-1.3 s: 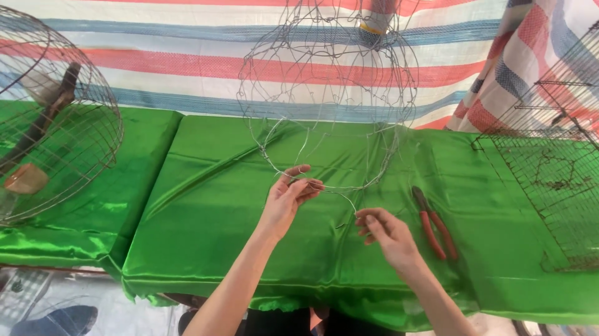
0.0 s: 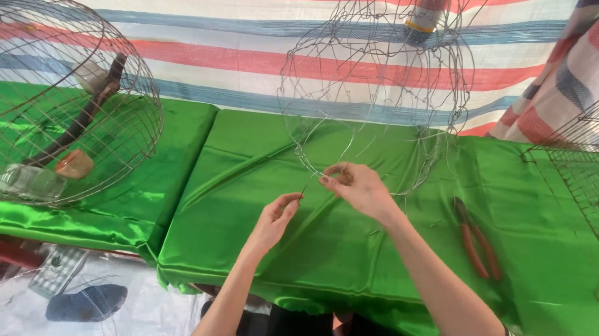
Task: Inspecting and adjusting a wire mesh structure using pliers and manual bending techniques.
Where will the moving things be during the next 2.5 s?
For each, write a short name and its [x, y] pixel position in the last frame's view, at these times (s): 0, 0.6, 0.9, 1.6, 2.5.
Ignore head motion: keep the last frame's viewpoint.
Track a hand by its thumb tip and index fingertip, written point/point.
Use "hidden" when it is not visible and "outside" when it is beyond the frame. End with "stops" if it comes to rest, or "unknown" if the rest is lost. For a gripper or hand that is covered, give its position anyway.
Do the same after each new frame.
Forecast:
thin wire strand: [308, 183] [297, 180] [308, 165] [319, 169] [337, 155]
left hand: [297, 205]/[302, 197] [273, 197]/[281, 191] [292, 158]/[296, 154] [302, 141]/[298, 150] [319, 147]/[315, 154]

